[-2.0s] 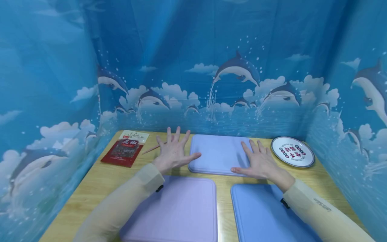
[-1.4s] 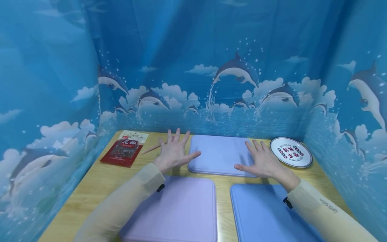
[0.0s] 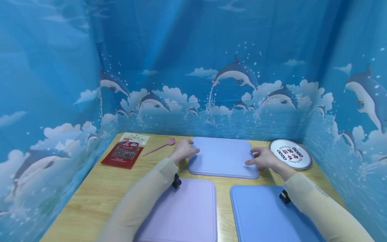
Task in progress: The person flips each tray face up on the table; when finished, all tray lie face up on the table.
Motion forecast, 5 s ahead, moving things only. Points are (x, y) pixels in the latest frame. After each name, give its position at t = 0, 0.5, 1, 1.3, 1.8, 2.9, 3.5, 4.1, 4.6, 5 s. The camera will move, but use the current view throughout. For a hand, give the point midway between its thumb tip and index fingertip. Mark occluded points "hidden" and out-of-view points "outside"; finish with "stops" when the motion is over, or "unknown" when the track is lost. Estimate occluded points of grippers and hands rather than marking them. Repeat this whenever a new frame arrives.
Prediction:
periwinkle plastic tray: (223, 157) (223, 157) (223, 154) (224, 152) (223, 146) (222, 139) (228, 142) (231, 139) (239, 134) (242, 125)
left hand: (195, 147) (194, 148) (192, 141) (194, 136) (196, 124) (206, 103) (215, 100) (222, 98) (215, 118) (202, 135)
right hand: (248, 157) (249, 162) (249, 161) (250, 161) (247, 160) (233, 143) (216, 115) (225, 116) (246, 110) (256, 102)

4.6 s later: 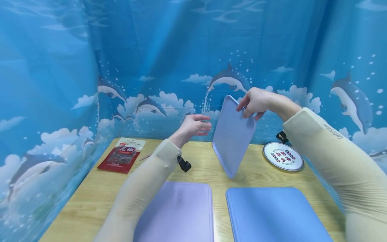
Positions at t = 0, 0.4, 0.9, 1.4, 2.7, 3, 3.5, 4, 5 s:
periwinkle plastic tray: (233, 136) (236, 128) (232, 126) (223, 140) (215, 159) stops
left hand: (211, 122) (198, 139) (198, 140) (186, 137) (184, 153) (183, 152) (177, 157) (156, 171) (140, 186)
right hand: (240, 114) (249, 107) (256, 107) (252, 137) (243, 164) (244, 163) (228, 168) (214, 193) (206, 205)

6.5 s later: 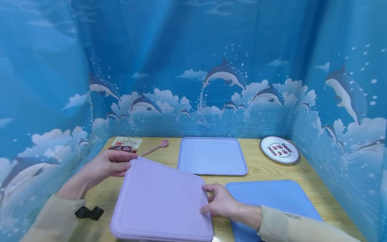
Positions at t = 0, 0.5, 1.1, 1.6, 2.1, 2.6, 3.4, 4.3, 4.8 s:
lilac plastic tray: (165, 200) (165, 194) (173, 189) (186, 187) (200, 187) (209, 186) (219, 180) (206, 167) (195, 173)
left hand: (136, 160) (142, 146) (159, 136) (176, 132) (195, 130) (209, 129) (198, 143) (165, 160) (157, 162)
right hand: (202, 199) (197, 200) (195, 187) (190, 164) (195, 153) (206, 148) (225, 145) (234, 138) (228, 150)

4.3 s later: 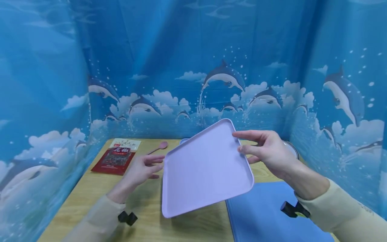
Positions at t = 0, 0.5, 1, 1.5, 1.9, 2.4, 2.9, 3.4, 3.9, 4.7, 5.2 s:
lilac plastic tray: (207, 169) (200, 173) (190, 186) (180, 200) (176, 202) (170, 203) (173, 196) stops
blue plastic tray: (272, 213) (272, 213) (272, 213) (272, 213) (272, 213) (272, 213) (272, 213) (272, 213) (272, 213) (272, 213) (273, 201)
left hand: (164, 162) (156, 164) (139, 169) (130, 185) (129, 188) (128, 188) (132, 182) (178, 181) (219, 195) (231, 197) (231, 197)
right hand: (234, 140) (228, 152) (217, 180) (209, 197) (207, 199) (204, 198) (203, 194) (220, 183) (255, 182) (289, 191) (292, 196)

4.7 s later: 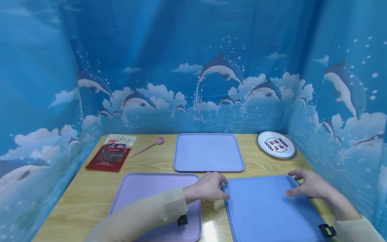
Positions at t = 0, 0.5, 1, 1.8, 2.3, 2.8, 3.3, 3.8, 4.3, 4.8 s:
blue plastic tray: (271, 208) (272, 208) (271, 208) (268, 202) (265, 195) (261, 184) (265, 179) (270, 179) (275, 179) (279, 179)
left hand: (229, 192) (229, 192) (228, 189) (224, 173) (227, 161) (233, 141) (243, 133) (248, 129) (250, 129) (253, 130)
right hand: (286, 185) (290, 190) (289, 190) (288, 186) (284, 182) (278, 179) (266, 160) (251, 152) (245, 157) (253, 157)

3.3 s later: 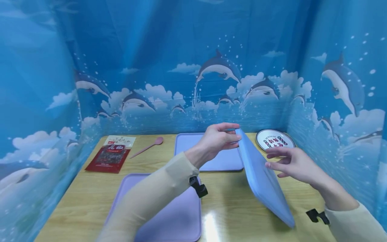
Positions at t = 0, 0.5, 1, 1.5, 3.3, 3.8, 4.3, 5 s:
blue plastic tray: (264, 178) (269, 178) (273, 178) (277, 177) (301, 153) (302, 144) (299, 148) (268, 167)
left hand: (241, 132) (247, 128) (249, 128) (251, 128) (252, 169) (252, 167) (239, 162) (216, 159)
right hand: (265, 159) (249, 151) (244, 156) (252, 156) (327, 119) (334, 114) (338, 125) (309, 156)

